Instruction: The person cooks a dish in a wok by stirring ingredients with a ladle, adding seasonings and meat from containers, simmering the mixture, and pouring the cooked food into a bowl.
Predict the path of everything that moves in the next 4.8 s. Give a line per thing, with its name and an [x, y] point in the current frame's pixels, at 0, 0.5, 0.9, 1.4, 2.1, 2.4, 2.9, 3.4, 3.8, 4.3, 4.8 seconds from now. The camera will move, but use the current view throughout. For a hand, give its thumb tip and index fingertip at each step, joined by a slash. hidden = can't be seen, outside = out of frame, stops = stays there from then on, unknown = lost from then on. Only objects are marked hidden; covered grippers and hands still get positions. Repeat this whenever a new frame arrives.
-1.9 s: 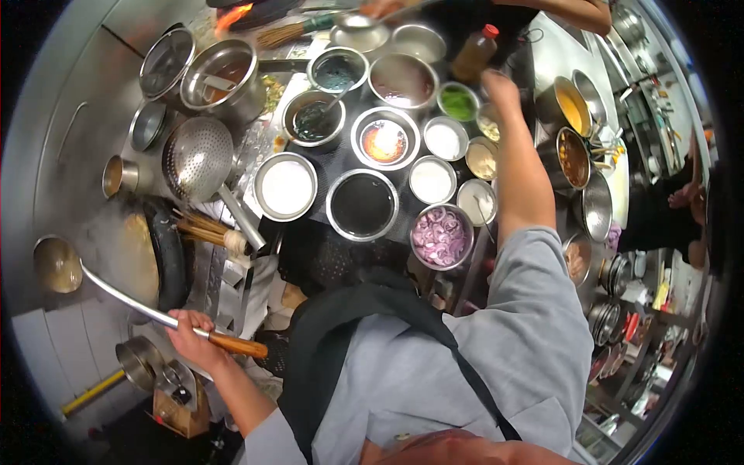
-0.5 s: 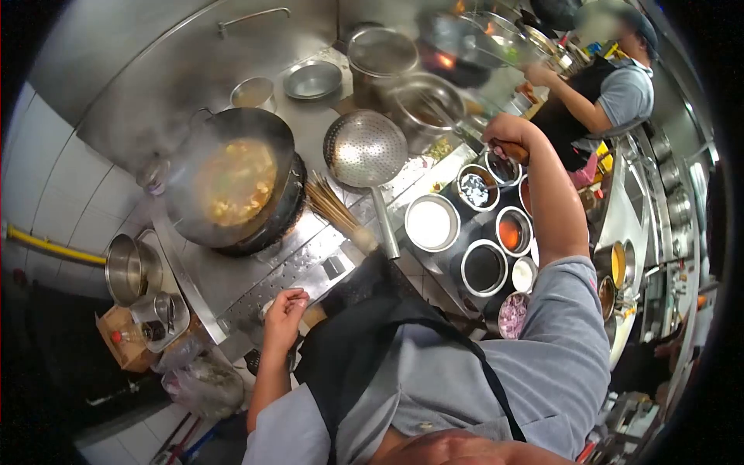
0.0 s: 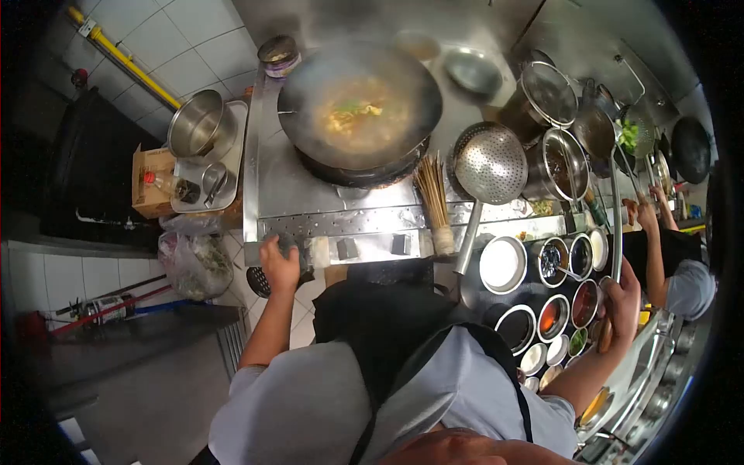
long steel ladle with wooden handle: [616, 215] [455, 130] [400, 122] [407, 92] [413, 129] [377, 157] [412, 131] [398, 131] [385, 132] [417, 121] [396, 120]
dark gray cloth: [291, 250] [291, 246] [336, 212] [371, 182] [369, 185] stops
left hand: [296, 248]/[282, 239] [292, 251]/[284, 244] [321, 197]/[334, 202] [353, 161]/[363, 162] [355, 165]/[361, 167] [351, 164]/[356, 168] [352, 175]/[357, 175] [349, 172]/[351, 172] [344, 159]/[356, 163] [357, 170]/[360, 170] [353, 161]/[363, 165]
right hand: [608, 279]/[607, 252] [479, 214]/[483, 178] [411, 156]/[414, 136] [435, 140]/[436, 119] [428, 162]/[436, 155] [407, 203]/[401, 202] [463, 218]/[465, 190] [405, 166]/[412, 169] [420, 202]/[421, 189] [490, 163]/[460, 134] [428, 161]/[420, 130]

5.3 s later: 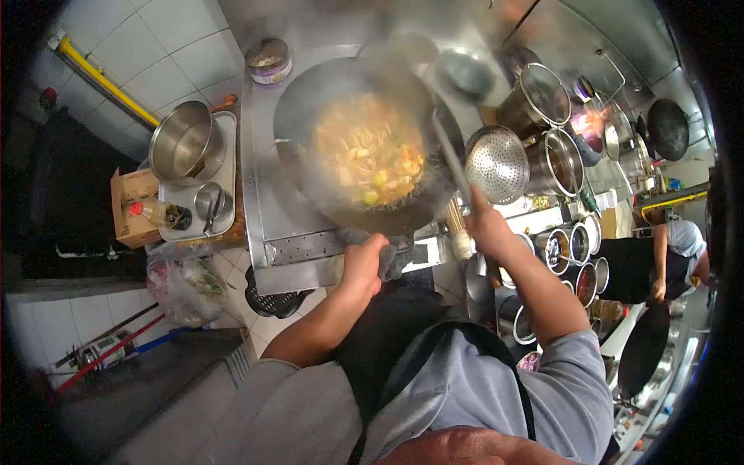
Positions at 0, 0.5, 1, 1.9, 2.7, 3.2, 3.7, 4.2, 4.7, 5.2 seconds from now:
long steel ladle with wooden handle: [450, 153] [456, 251] [481, 360] outside outside outside outside outside outside outside
large black wok: [370, 145] [394, 210] [433, 320] [453, 440] [495, 458] outside outside outside [520, 463] [523, 464]
dark gray cloth: [389, 252] [390, 331] [361, 393] [353, 460] outside outside outside outside outside outside
left hand: [384, 236]/[388, 239] [385, 317]/[387, 307] [366, 385]/[370, 377] [363, 457]/[364, 452] outside/[435, 464] outside outside outside outside outside/[474, 464]
right hand: [469, 220]/[471, 189] [478, 330]/[480, 291] [453, 411]/[477, 389] outside outside outside outside outside outside outside

